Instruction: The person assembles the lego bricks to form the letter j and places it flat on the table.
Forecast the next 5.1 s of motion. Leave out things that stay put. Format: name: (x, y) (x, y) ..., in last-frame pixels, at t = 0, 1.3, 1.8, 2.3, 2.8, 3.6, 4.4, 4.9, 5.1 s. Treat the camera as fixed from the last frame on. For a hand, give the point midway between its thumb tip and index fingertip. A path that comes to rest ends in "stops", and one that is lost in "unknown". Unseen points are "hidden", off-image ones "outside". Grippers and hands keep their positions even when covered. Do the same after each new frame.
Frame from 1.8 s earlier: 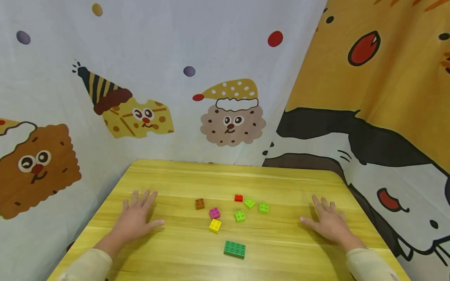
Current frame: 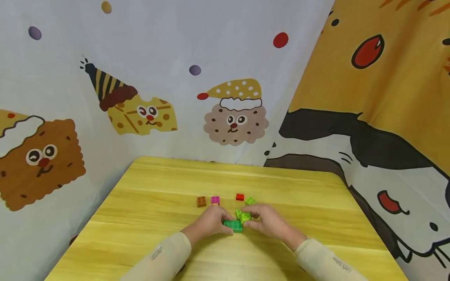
left hand: (235, 230) (236, 231) (235, 231) (235, 231) (236, 231) (212, 208) (217, 216) stops

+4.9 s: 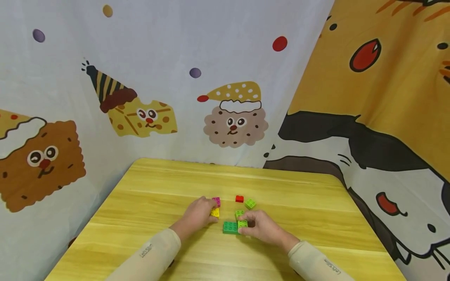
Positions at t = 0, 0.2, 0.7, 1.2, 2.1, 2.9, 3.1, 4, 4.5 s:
yellow square lego brick: (215, 212) (215, 212) (215, 211) (224, 219) (224, 223) stops
left hand: (218, 217) (218, 216) (218, 215) (228, 222) (229, 227) stops

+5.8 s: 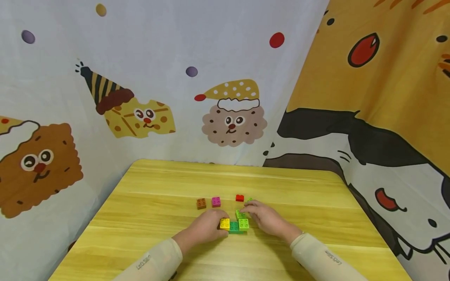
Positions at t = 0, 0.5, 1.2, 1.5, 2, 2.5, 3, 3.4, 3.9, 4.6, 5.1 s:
lime green square lego brick: (240, 214) (241, 213) (246, 212) (248, 213) (251, 215) (253, 216) (251, 211) (246, 213) (244, 219) (243, 221) (243, 224)
right hand: (246, 215) (245, 215) (248, 216) (250, 217) (253, 221) (252, 218) (250, 212) (245, 214) (242, 222) stops

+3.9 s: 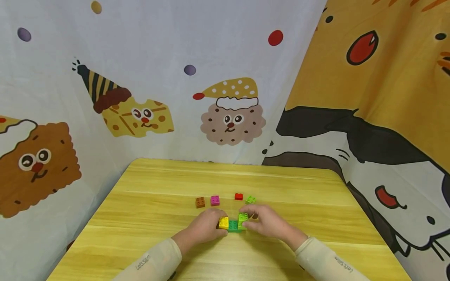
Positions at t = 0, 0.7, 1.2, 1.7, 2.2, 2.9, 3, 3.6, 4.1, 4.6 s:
right hand: (241, 220) (240, 223) (240, 223) (241, 223) (240, 224) (240, 224) (240, 224) (240, 224) (259, 195) (253, 198)

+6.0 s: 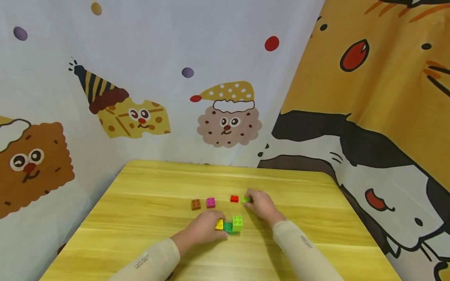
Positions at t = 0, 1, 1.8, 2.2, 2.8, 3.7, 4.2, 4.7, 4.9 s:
lime green square lego brick: (245, 199) (243, 209) (238, 217) (238, 218) stops
right hand: (246, 204) (242, 211) (237, 220) (236, 221) stops

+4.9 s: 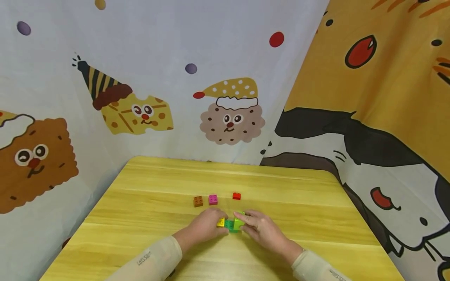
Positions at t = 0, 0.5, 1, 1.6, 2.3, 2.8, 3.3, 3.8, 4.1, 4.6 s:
magenta square lego brick: (213, 200) (213, 200) (213, 200) (213, 200) (213, 200) (213, 200) (238, 202) (254, 210) (256, 211) (248, 200)
right hand: (239, 222) (247, 212) (252, 204) (245, 206) (223, 198) (218, 203) (238, 208) (252, 210) (255, 214) (246, 203)

